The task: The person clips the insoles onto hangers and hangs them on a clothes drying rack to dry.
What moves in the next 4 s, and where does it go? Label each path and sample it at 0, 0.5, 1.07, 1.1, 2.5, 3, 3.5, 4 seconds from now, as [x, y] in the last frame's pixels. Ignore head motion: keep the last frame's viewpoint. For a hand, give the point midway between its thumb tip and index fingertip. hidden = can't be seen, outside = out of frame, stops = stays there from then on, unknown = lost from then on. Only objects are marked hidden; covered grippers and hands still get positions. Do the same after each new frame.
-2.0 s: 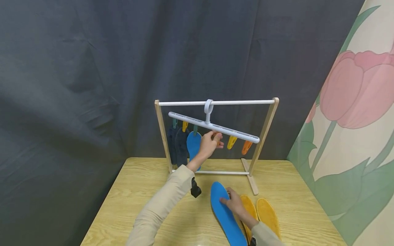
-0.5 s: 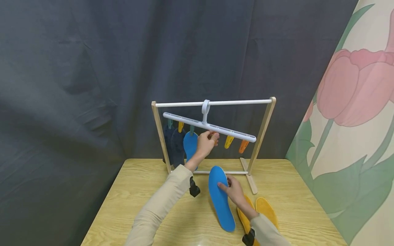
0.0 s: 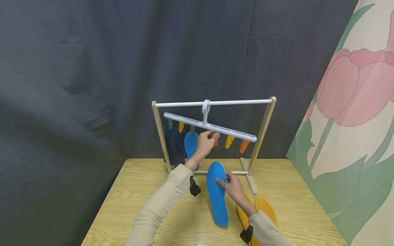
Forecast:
blue insole: [217, 193] [215, 190] [213, 185] [213, 185] [212, 175] [208, 173] stops
right hand: [223, 178] [220, 175] [219, 170] [219, 170] [220, 160] [217, 158] [217, 160] [216, 165]

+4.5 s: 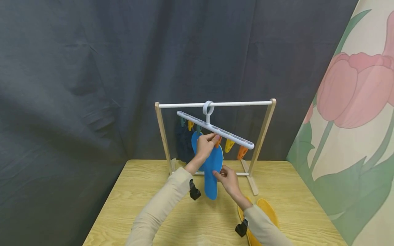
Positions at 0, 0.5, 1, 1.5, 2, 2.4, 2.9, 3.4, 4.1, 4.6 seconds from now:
yellow insole: [244, 218] [244, 218] [244, 218] [244, 218] [244, 218] [244, 218] [244, 218] [244, 218] [250, 226] [250, 226]
left hand: [224, 138] [224, 136] [223, 138] [225, 141] [230, 141] [233, 140] [234, 140] stops
right hand: [219, 172] [219, 176] [220, 179] [219, 182] [219, 184] [219, 186] [226, 190] [236, 196] [244, 206] [245, 208]

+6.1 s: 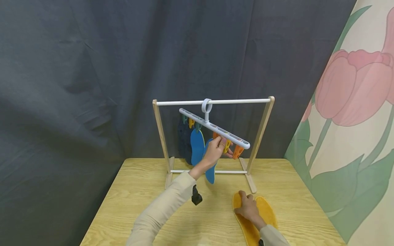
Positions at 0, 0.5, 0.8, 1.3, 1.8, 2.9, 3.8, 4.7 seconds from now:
yellow insole: [246, 221] [245, 220] [244, 220] [243, 218] [239, 212] [227, 194] [223, 183] [219, 178]
right hand: [242, 202] [243, 200] [245, 199] [242, 198] [239, 192] [229, 177] [229, 168] [228, 165]

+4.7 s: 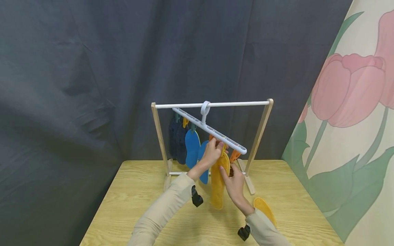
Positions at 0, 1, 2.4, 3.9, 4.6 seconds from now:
left hand: [229, 143] [229, 143] [226, 142] [240, 149] [245, 150]
right hand: [227, 166] [225, 169] [224, 179] [226, 185] [229, 190]

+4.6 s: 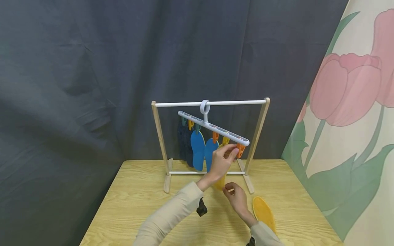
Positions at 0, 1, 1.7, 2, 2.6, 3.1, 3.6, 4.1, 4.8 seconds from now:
yellow insole: [265, 219] [265, 219] [266, 221] [262, 226] [262, 227] [261, 226] [258, 224] [255, 222] [246, 218]
right hand: [228, 188] [246, 196] [255, 203] [257, 204] [256, 205] [256, 204] [259, 202] [255, 203] [246, 194]

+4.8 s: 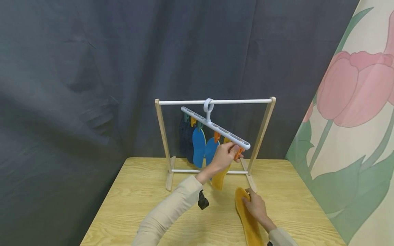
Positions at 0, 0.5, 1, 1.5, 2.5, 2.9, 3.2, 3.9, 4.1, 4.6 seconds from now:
yellow insole: [249, 219] [244, 215] [240, 212] [235, 206] [230, 192] [227, 187] [228, 186] [227, 185] stops
right hand: [249, 195] [245, 191] [242, 188] [238, 183] [238, 174] [238, 171] [238, 170] [238, 168] [238, 165] [239, 164]

